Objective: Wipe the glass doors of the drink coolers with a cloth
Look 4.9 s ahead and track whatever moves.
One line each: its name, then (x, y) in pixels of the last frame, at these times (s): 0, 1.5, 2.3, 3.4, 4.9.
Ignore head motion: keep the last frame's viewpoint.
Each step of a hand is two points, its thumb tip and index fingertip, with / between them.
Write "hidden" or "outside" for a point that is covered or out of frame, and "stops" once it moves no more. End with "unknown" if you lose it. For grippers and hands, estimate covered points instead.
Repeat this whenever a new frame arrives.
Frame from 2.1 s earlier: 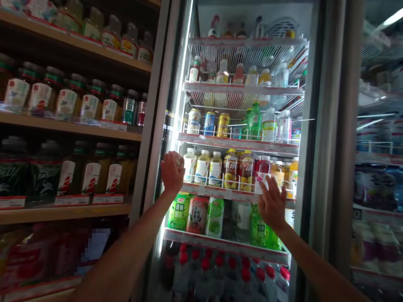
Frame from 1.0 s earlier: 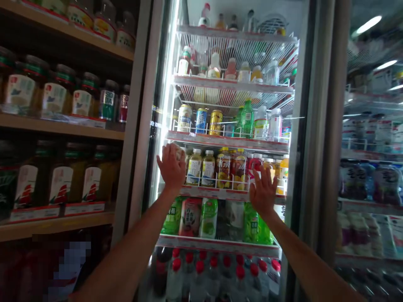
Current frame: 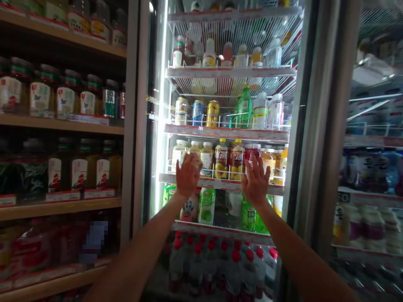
small light-colored cloth: (195, 163) (210, 177) (160, 177) (173, 183) hidden
left hand: (200, 169)/(198, 157) (209, 185)/(212, 175) (168, 177)/(162, 168) (184, 187)/(178, 176) unknown
right hand: (243, 175)/(245, 160) (245, 175)/(246, 161) (246, 179)/(247, 165) (244, 189)/(246, 173) (232, 201)/(234, 185)

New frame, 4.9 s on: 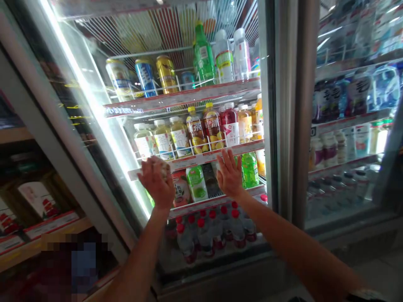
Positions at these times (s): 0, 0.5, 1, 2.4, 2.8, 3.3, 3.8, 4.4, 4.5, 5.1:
small light-colored cloth: hidden hidden (116, 165) (204, 156) (158, 142) (150, 141) (182, 149) (209, 151) (198, 158) (214, 146)
right hand: (217, 171)/(216, 155) (217, 171)/(216, 155) (218, 171)/(217, 155) (219, 171)/(217, 155) (219, 171)/(217, 155) (219, 172)/(217, 156) (174, 160)/(170, 146) (209, 153)/(206, 143) (192, 166)/(191, 160) (210, 158)/(205, 147)

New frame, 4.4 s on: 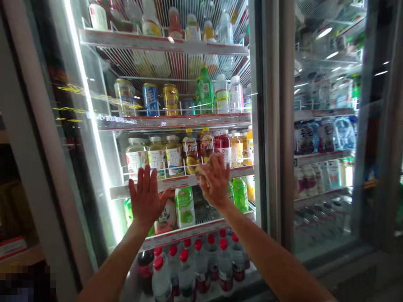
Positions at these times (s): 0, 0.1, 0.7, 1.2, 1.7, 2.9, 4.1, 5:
small light-colored cloth: (204, 174) (192, 180) (209, 169) (201, 173) (216, 160) (209, 138) (215, 108) (178, 153)
left hand: (170, 187)/(155, 169) (170, 188)/(155, 169) (169, 189)/(156, 171) (168, 189)/(155, 172) (169, 189)/(155, 173) (125, 156)/(101, 141) (125, 157)/(103, 142) (126, 157)/(105, 143)
right hand: (203, 175)/(201, 165) (185, 188)/(184, 181) (204, 181)/(200, 169) (196, 185)/(190, 176) (215, 158)/(212, 145) (209, 143)/(201, 131) (211, 112)/(207, 100) (181, 165)/(170, 160)

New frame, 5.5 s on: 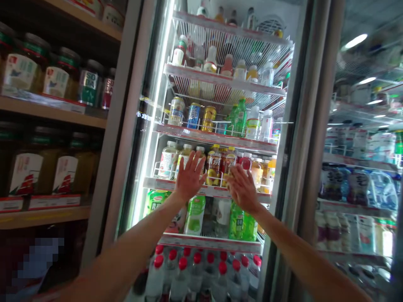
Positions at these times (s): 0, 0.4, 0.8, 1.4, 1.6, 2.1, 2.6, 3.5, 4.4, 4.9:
small light-colored cloth: (233, 177) (256, 177) (273, 168) (263, 171) (245, 214) (243, 218) (258, 228) (228, 202) hidden hidden
right hand: (232, 184)/(226, 175) (255, 180)/(252, 169) (270, 168)/(270, 157) (261, 174)/(261, 161) (244, 216)/(239, 205) (241, 222)/(235, 210) (255, 229)/(255, 216) (225, 205)/(223, 192) (177, 216)/(171, 203) (146, 208)/(138, 198)

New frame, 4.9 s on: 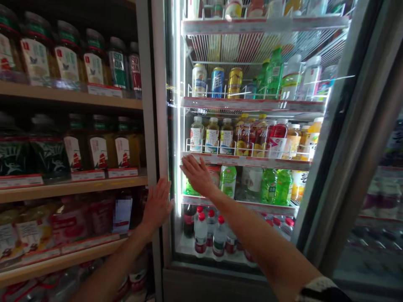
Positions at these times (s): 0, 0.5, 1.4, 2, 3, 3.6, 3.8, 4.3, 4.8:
small light-colored cloth: hidden hidden (272, 167) (304, 181) (253, 157) (267, 143) (302, 123) (311, 112) (317, 89)
left hand: (170, 198)/(171, 181) (174, 199)/(176, 182) (238, 178)/(242, 162) (243, 178)/(245, 163) (223, 158)/(219, 141) (222, 159)/(220, 141) (223, 158)/(221, 139) (225, 139)/(220, 120) (225, 139)/(220, 122)
right hand: (188, 174)/(180, 167) (202, 190)/(193, 182) (269, 173)/(267, 161) (302, 182)/(307, 169) (257, 162)/(248, 151) (265, 153)/(258, 142) (299, 124)/(304, 108) (307, 111)/(315, 95) (312, 91)/(327, 70)

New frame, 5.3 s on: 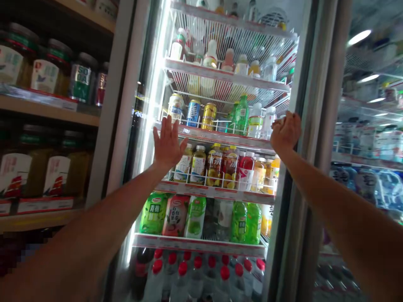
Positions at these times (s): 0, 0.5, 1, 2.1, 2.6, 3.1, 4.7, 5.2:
small light-colored cloth: (279, 124) (257, 120) (247, 128) (211, 162) (205, 174) (184, 203) (208, 184) hidden
left hand: (188, 138)/(178, 119) (186, 141)/(177, 121) (184, 143)/(178, 123) (179, 159)/(174, 141) (174, 180)/(170, 162) (166, 209)/(167, 191) (171, 222)/(174, 199) unknown
right hand: (279, 120)/(285, 110) (253, 121)/(256, 107) (245, 130)/(244, 115) (210, 169)/(207, 153) (206, 180)/(199, 165) (190, 210)/(178, 201) (205, 196)/(203, 181) (222, 211)/(214, 197)

